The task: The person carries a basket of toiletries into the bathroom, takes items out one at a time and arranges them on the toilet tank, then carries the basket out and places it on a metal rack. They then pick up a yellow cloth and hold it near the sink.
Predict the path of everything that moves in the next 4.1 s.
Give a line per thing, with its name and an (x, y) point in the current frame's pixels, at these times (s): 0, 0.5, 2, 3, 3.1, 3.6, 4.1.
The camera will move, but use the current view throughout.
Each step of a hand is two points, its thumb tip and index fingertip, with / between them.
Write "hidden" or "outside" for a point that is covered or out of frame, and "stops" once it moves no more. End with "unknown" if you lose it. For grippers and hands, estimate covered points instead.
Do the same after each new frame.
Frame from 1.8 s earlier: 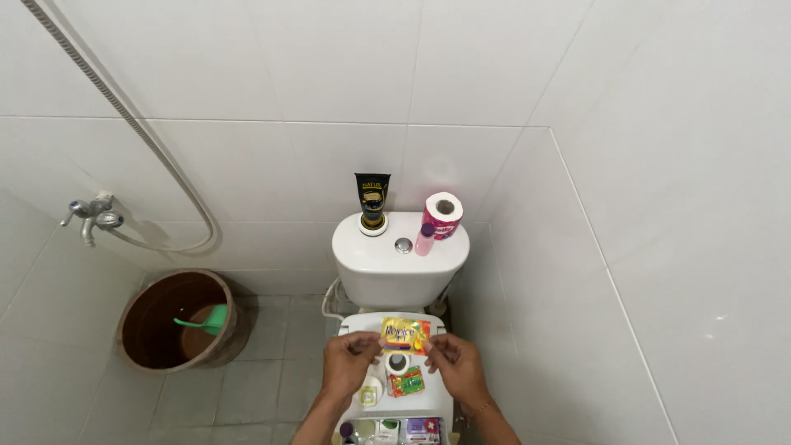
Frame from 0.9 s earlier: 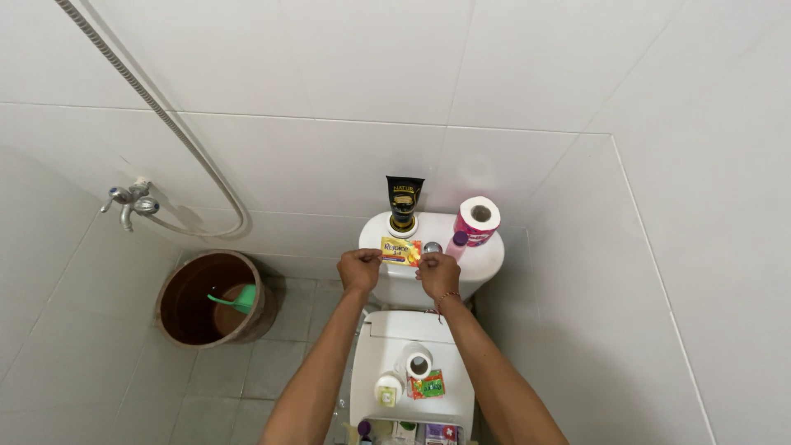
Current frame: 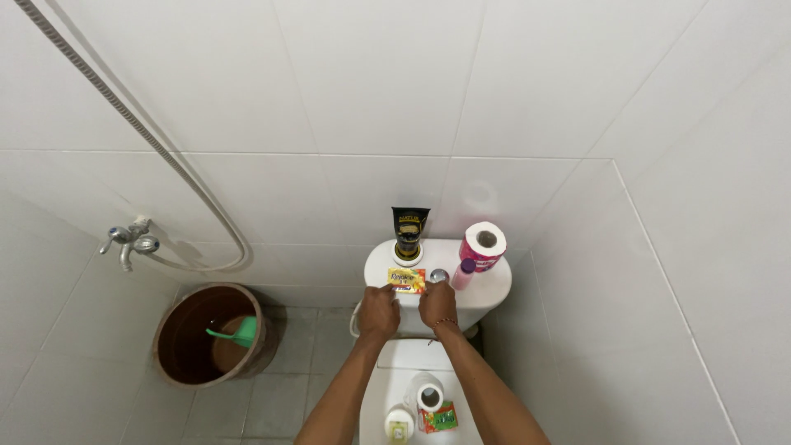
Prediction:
yellow Rejoice sachet: (407, 281) (407, 276) (407, 264) stops
purple soap box: hidden hidden (468, 422) (470, 389) (480, 356) (503, 272) (499, 265)
left hand: (396, 302)/(395, 289) (391, 309)/(395, 289) (458, 443)/(455, 437) (447, 406)/(442, 388) (457, 366)/(452, 346) (483, 296)/(476, 266) (481, 297)/(472, 267)
right hand: (426, 292)/(424, 284) (417, 306)/(419, 285) outside/(472, 438) (478, 411)/(479, 394) (486, 375)/(487, 358) (508, 277)/(514, 263) (502, 273)/(508, 258)

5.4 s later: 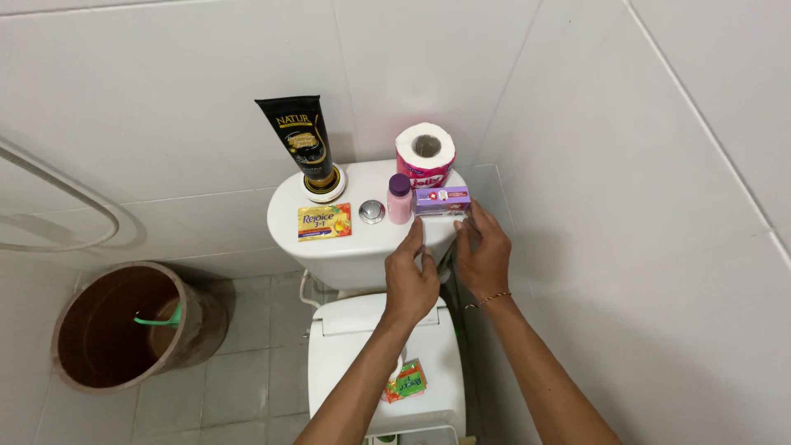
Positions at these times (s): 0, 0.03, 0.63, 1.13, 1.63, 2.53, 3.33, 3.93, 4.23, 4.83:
left hand: (424, 250)/(417, 217) (423, 251)/(416, 218) (399, 288)/(390, 252) outside outside (411, 439)/(419, 404) outside outside outside outside
right hand: (460, 221)/(468, 197) (460, 222)/(469, 197) (463, 247)/(478, 223) (499, 419)/(494, 407) outside outside outside outside stops

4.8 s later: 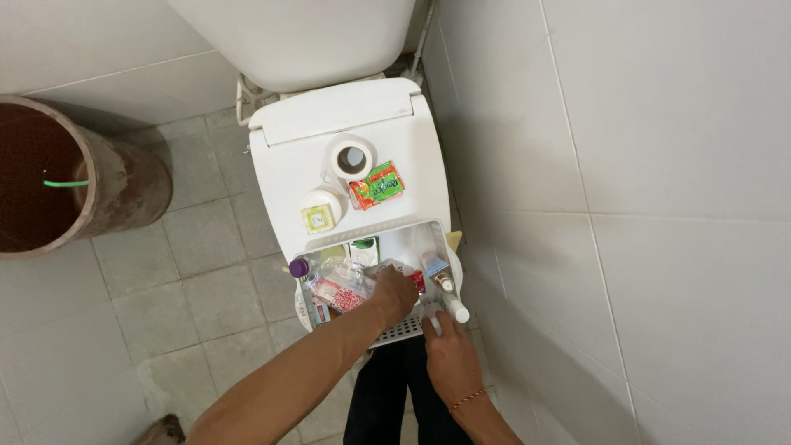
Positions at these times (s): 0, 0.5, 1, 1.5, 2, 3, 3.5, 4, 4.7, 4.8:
green and orange sachet: (377, 185) (377, 185) (377, 185) (377, 185) (377, 185) (377, 200) (409, 202) (409, 278) (402, 262) (395, 266)
Selection cotton pad pack: (342, 288) (342, 288) (342, 288) (342, 288) (342, 288) (342, 288) (363, 323) (341, 306) stops
clear bottle with white cap: (431, 315) (434, 306) (433, 311) (431, 319) (431, 319) (426, 331) stops
left hand: (403, 303)/(402, 302) (408, 307)/(404, 306) (402, 299)/(399, 298) (419, 283)/(436, 243) (425, 287)/(432, 268) (399, 297)/(398, 266) (350, 280)/(347, 257) (384, 333)/(385, 304) (378, 323)/(376, 297) (377, 316)/(373, 292)
right hand: (433, 340)/(427, 319) (434, 341)/(434, 335) (431, 339)/(427, 321) (439, 296)/(445, 291) (438, 304)/(446, 293) (389, 204)/(404, 171) (420, 200)/(424, 191) (426, 273)/(424, 263) (434, 253)/(425, 241) (416, 236)/(415, 221)

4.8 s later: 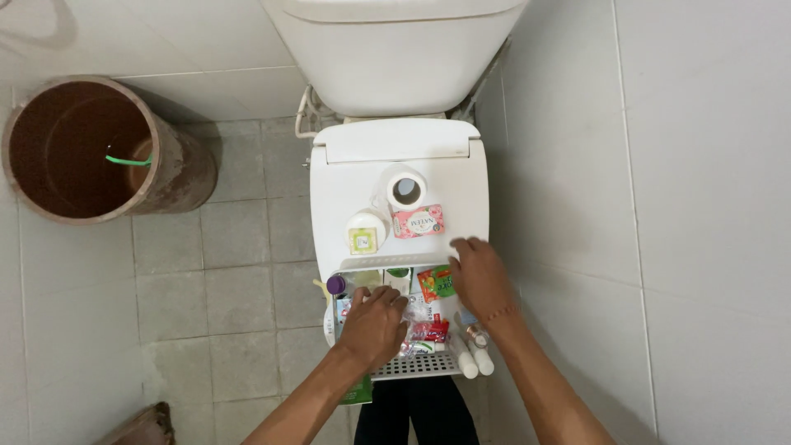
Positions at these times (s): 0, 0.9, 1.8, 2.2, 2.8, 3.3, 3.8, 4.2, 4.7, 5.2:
pink floral soap box: (418, 222) (449, 273) (427, 276) (429, 278) stops
small yellow-green box: (362, 241) (362, 241) (377, 236) (375, 239) hidden hidden hidden (471, 277) stops
round white jar: (366, 230) (366, 230) (366, 230) (366, 230) (366, 230) (366, 230) (366, 230) (366, 230) (366, 230) (382, 245)
left hand: (402, 331)/(402, 307) (375, 262)/(360, 218) (383, 256)/(371, 207) (380, 253)/(376, 204) (441, 303)/(449, 276) (452, 296)/(465, 269) (455, 290)/(468, 268) (440, 308)/(437, 299) (429, 297)/(431, 293) (381, 272)/(369, 222)
right hand: (452, 261)/(454, 246) (473, 292)/(469, 254) (456, 281)/(456, 271) (459, 287)/(460, 275) (499, 297)/(510, 282) (493, 312)/(504, 296) (493, 313)/(503, 298) (494, 315)/(505, 299) (491, 315)/(501, 299) (486, 320)/(492, 303)

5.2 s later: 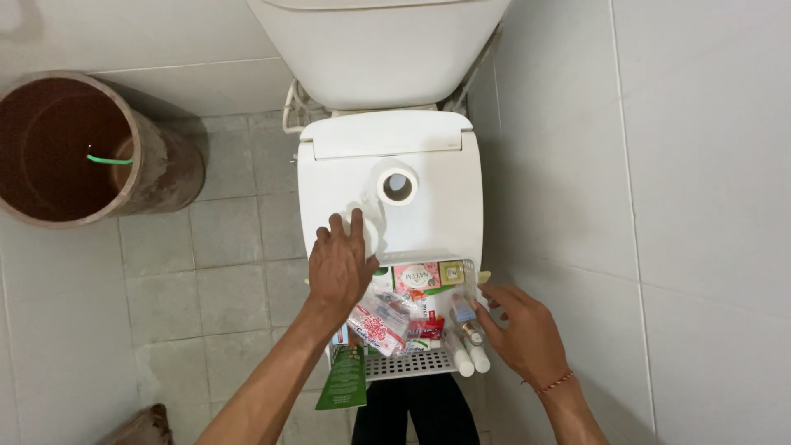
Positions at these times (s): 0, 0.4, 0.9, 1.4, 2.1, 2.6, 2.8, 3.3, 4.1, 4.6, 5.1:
round white jar: (362, 235) (429, 309) (429, 312) (420, 307) (388, 326) stops
small white toilet paper roll: (397, 185) (397, 185) (397, 185) (386, 180) (434, 223) (462, 282) (457, 285) (458, 282) (438, 301) (437, 302) (442, 309)
left hand: (368, 264)/(354, 213) (408, 327)/(425, 279) (411, 317)/(421, 288) (404, 325)/(421, 283) (414, 279)/(409, 204) (438, 343)/(437, 286) (439, 342)/(448, 304) (434, 321)/(423, 278) (421, 314)/(407, 280) (415, 324)/(406, 280) (297, 316)/(298, 306)
right hand: (475, 307)/(480, 289) (466, 325)/(471, 301) (465, 327)/(471, 305) (383, 216)/(380, 147) (443, 267)/(442, 213) (458, 304)/(471, 262) (450, 301)/(471, 263) (455, 300)/(461, 268) (446, 321)/(437, 276) (449, 321)/(439, 277) (510, 294)/(508, 285)

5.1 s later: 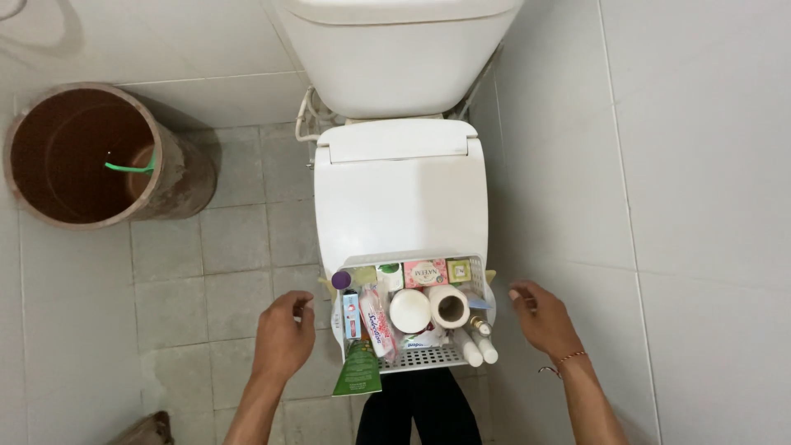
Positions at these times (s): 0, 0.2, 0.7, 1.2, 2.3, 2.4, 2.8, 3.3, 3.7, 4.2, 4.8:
pink floral soap box: (425, 273) (425, 273) (431, 288) outside hidden hidden hidden hidden hidden hidden hidden
small yellow-green box: (459, 271) (459, 271) (473, 287) outside hidden hidden hidden hidden hidden hidden hidden
round white jar: (409, 310) (409, 310) (412, 353) hidden hidden hidden hidden hidden hidden hidden hidden
small white toilet paper roll: (449, 307) (449, 307) (452, 310) (474, 324) hidden hidden outside outside outside outside outside
white plastic toiletry basket: (413, 314) (409, 316) (415, 329) outside hidden hidden hidden hidden hidden hidden hidden
Selection cotton pad pack: (377, 323) (377, 323) (370, 365) hidden hidden hidden hidden hidden hidden hidden hidden
clear bottle with white cap: (467, 347) (467, 347) (472, 367) outside hidden hidden hidden hidden hidden hidden hidden
left hand: (309, 306)/(310, 297) (326, 321)/(328, 316) (327, 313)/(330, 314) (238, 338)/(250, 337) unknown
right hand: (513, 294)/(512, 286) (493, 302)/(486, 301) (497, 305)/(493, 302) (568, 325)/(543, 300) outside unknown

